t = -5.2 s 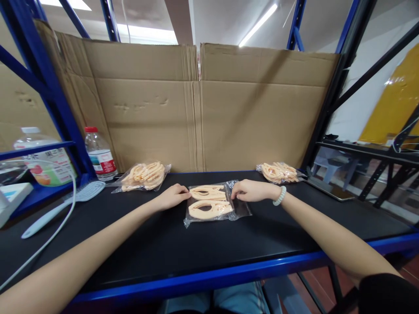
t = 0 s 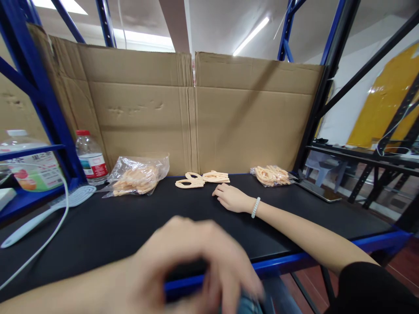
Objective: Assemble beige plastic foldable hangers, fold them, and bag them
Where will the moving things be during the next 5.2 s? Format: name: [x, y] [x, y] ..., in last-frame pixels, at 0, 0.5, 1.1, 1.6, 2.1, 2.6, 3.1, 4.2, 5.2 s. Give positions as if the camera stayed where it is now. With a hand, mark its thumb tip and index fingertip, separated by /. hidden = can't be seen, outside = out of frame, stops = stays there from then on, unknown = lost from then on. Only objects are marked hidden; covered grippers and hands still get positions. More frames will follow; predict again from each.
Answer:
beige foldable hanger: [189, 183] [193, 185] [203, 200] [205, 201] [205, 200] [203, 201] [200, 196] [198, 224] [198, 224]
right hand: [218, 198]/[214, 197] [219, 198]/[214, 197] [212, 202]/[215, 199] [217, 206]/[219, 203] [218, 196]/[218, 187] [216, 203]/[217, 204] [221, 196]/[226, 193] [215, 209]/[218, 212] [215, 209]/[215, 216]

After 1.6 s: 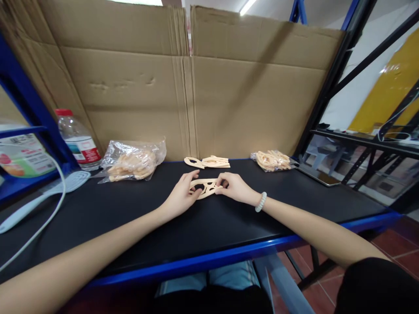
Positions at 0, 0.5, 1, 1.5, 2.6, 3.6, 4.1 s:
beige foldable hanger: [204, 188] [204, 187] [202, 187] [199, 182] [198, 210] [198, 210] [195, 207]
left hand: [200, 189]/[200, 174] [199, 184]/[203, 183] [198, 183]/[200, 182] [194, 179]/[194, 178] [209, 194]/[208, 198] [209, 193]/[206, 202] [202, 184]/[204, 180]
right hand: [216, 192]/[218, 189] [217, 183]/[218, 173] [216, 189]/[216, 190] [221, 182]/[226, 180] [215, 195]/[218, 198] [215, 195]/[215, 202] [232, 183]/[230, 180]

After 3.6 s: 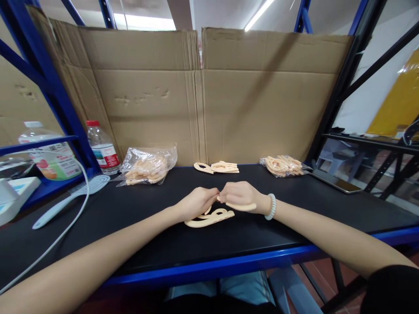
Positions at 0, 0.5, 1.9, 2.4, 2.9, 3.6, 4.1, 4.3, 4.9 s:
beige foldable hanger: [209, 212] [206, 210] [216, 202] [215, 201] [204, 187] [206, 192] [206, 190] [206, 188] [208, 193]
curved beige hanger arm: hidden hidden hidden [225, 178] [232, 186] [231, 192] [232, 189] [230, 187] [243, 179]
small beige hanger clip: hidden [241, 178] [247, 190] stops
left hand: [219, 196]/[217, 205] [213, 186]/[215, 183] [205, 207]/[219, 207] [210, 214]/[221, 210] [210, 185]/[208, 179] [206, 181]/[204, 186] [204, 180]/[204, 184] [204, 181]/[203, 184] [207, 184]/[207, 187]
right hand: [225, 198]/[226, 205] [242, 187]/[240, 184] [229, 201]/[229, 201] [241, 177]/[239, 176] [245, 169]/[245, 175] [232, 182]/[234, 182] [233, 190]/[236, 185] [236, 184]/[232, 189] [229, 195]/[228, 198]

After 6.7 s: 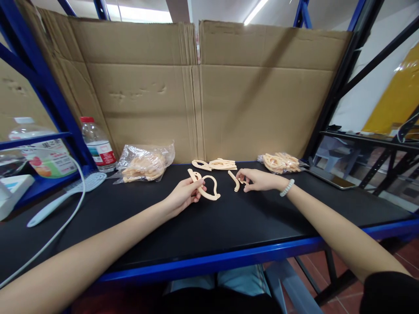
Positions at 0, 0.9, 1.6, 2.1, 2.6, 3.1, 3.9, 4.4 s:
beige foldable hanger: [204, 191] [204, 189] [207, 187] [206, 193] [205, 199] [203, 203] [202, 197] [203, 196]
small beige hanger clip: hidden hidden hidden hidden hidden [216, 189] [240, 176] [239, 175]
left hand: [205, 180]/[203, 184] [214, 193]/[214, 180] [210, 187]/[211, 177] [207, 189]/[213, 179] [211, 192]/[207, 192] [210, 189]/[208, 198] [204, 177]/[202, 182] [206, 177]/[202, 180]
right hand: [245, 190]/[237, 181] [221, 200]/[221, 201] [225, 180]/[220, 174] [221, 181]/[220, 188] [219, 189]/[219, 197] [220, 191]/[224, 200] [244, 183]/[242, 185] [221, 210]/[212, 196]

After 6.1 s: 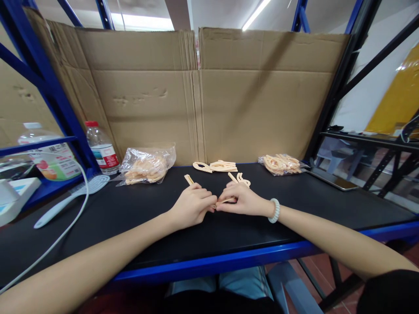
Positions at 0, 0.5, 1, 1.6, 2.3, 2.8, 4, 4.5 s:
beige foldable hanger: [194, 187] [202, 179] [206, 181] stops
beige hanger hook: hidden [226, 182] [221, 181] stops
left hand: [213, 203]/[212, 208] [211, 197]/[214, 198] [211, 197]/[215, 196] [211, 201]/[216, 195] [212, 202]/[216, 198] [212, 202]/[217, 199] [211, 200]/[214, 193] [207, 198]/[208, 197]
right hand: [217, 209]/[221, 208] [225, 185]/[224, 185] [223, 191]/[221, 190] [235, 190]/[232, 188] [245, 188]/[240, 184] [241, 189]/[236, 186] [224, 195]/[217, 187] [235, 172]/[232, 174]

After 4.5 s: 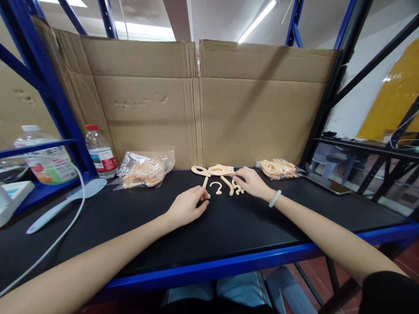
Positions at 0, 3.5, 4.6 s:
beige foldable hanger: [221, 168] [222, 171] [213, 191]
right hand: [233, 177]/[231, 179] [228, 176]/[223, 166] [230, 182]/[234, 185]

